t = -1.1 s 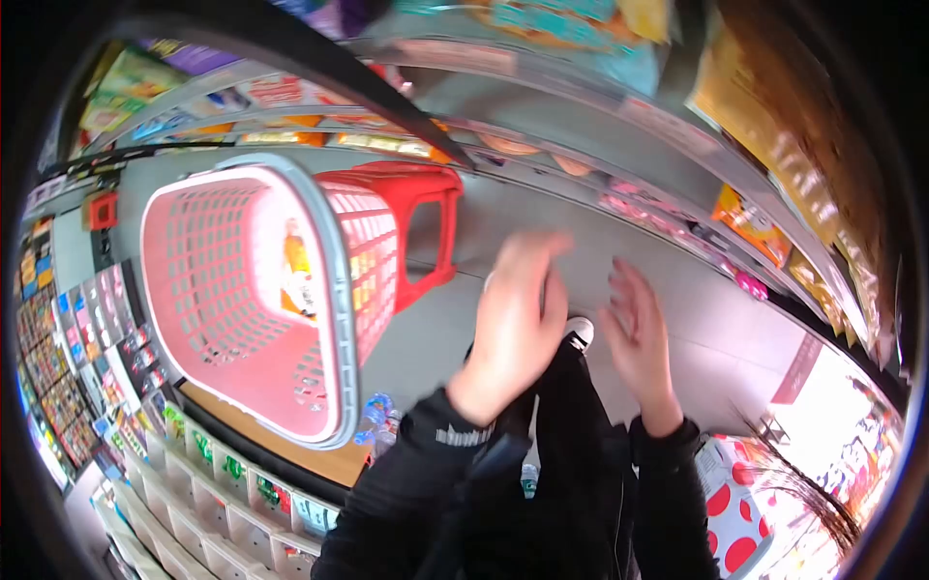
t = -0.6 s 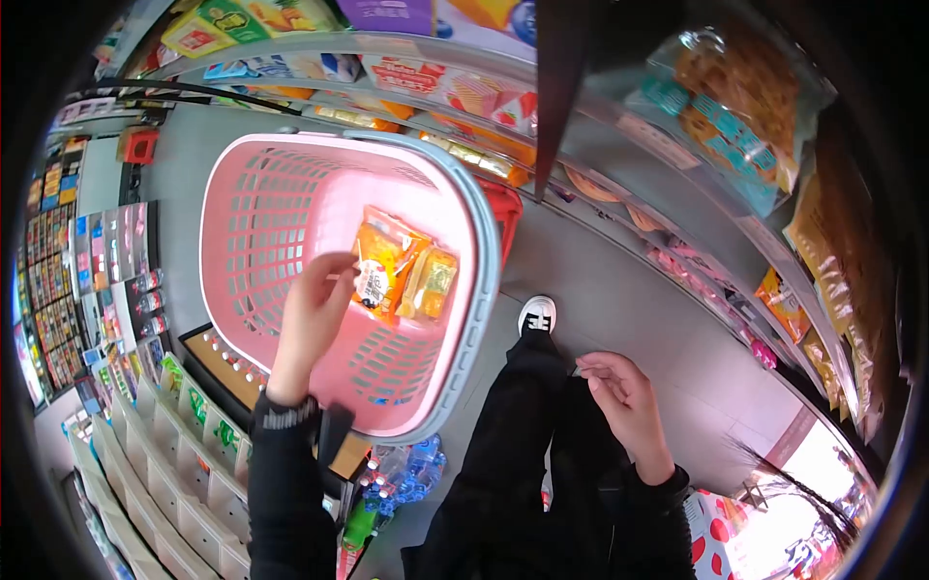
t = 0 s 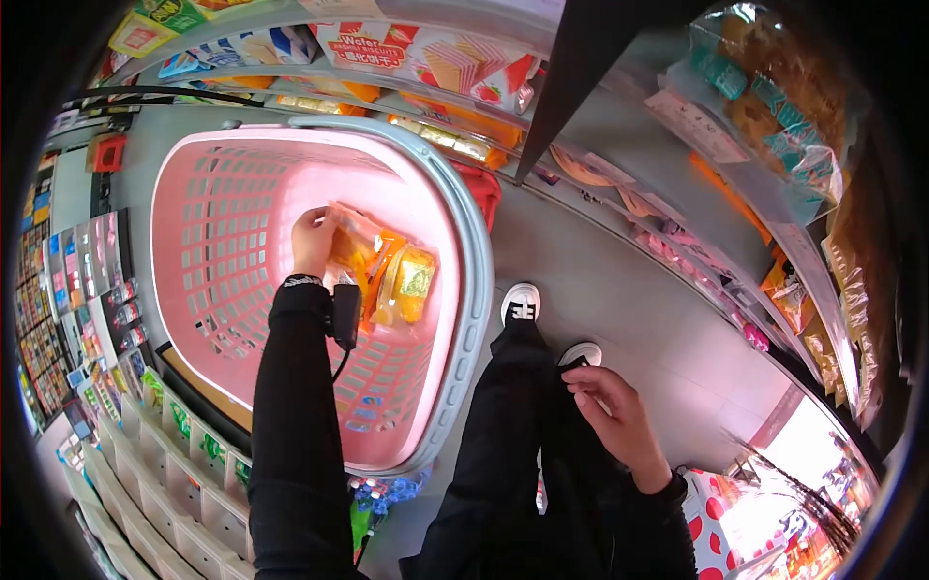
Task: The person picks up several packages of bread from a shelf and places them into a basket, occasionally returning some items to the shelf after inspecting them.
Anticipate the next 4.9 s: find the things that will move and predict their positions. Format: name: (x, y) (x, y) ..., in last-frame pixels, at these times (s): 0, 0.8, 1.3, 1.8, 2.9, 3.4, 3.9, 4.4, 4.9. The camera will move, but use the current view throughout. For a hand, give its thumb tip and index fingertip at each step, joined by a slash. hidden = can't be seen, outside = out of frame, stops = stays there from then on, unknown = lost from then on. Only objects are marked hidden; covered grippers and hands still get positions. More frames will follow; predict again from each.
orange bread package: (363, 258) (223, 335) (736, 408) (728, 369) (740, 230) (724, 224) stops
small yellow cake package: (406, 287) (406, 287) (406, 287) (406, 287) (406, 287) (406, 287) (405, 280) (406, 267) (375, 261)
left hand: (336, 208)/(333, 212) (108, 358)/(121, 365) (814, 475)/(816, 468) (737, 360)/(752, 315) (713, 205)/(712, 186) (548, 492)/(563, 458) (411, 284)/(389, 269) (425, 275)/(401, 265) (393, 261)/(394, 251)
right hand: (580, 397)/(576, 377) (575, 464)/(575, 422) (732, 513)/(781, 436) (729, 403)/(727, 369) (765, 268)/(772, 245) (680, 407)/(696, 369) (626, 422)/(623, 402) (626, 416)/(622, 400) (627, 423)/(622, 409)

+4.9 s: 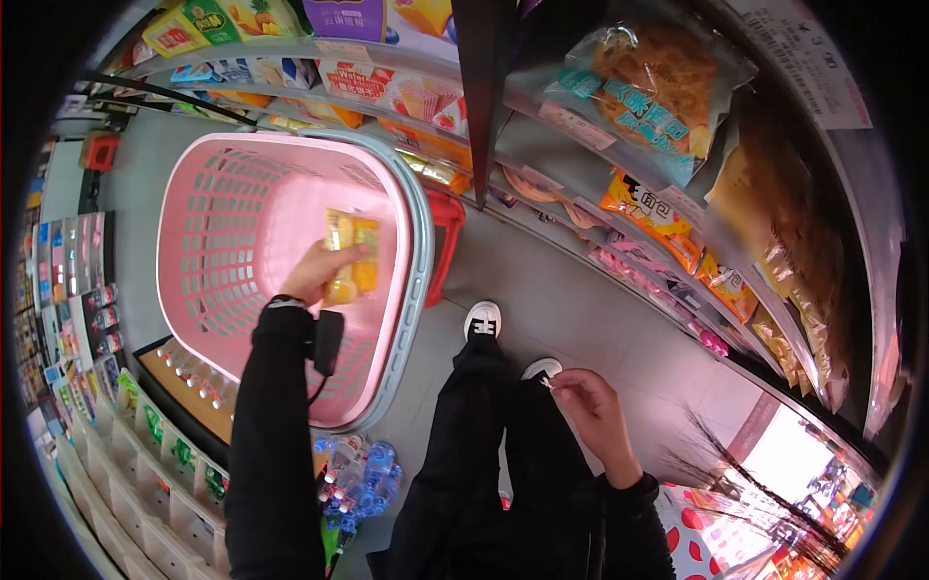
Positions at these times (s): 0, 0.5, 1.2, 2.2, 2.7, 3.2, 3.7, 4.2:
small yellow cake package: (350, 255) (334, 429) (583, 195) (557, 161) stops
left hand: (364, 252)/(365, 248) (287, 523)/(347, 373) (597, 182)/(578, 185) (526, 463)/(534, 444) outside/(598, 566) outside outside outside
right hand: (567, 392)/(561, 378) (553, 439)/(543, 412) (617, 221)/(604, 208) (604, 477)/(597, 461) outside outside outside outside

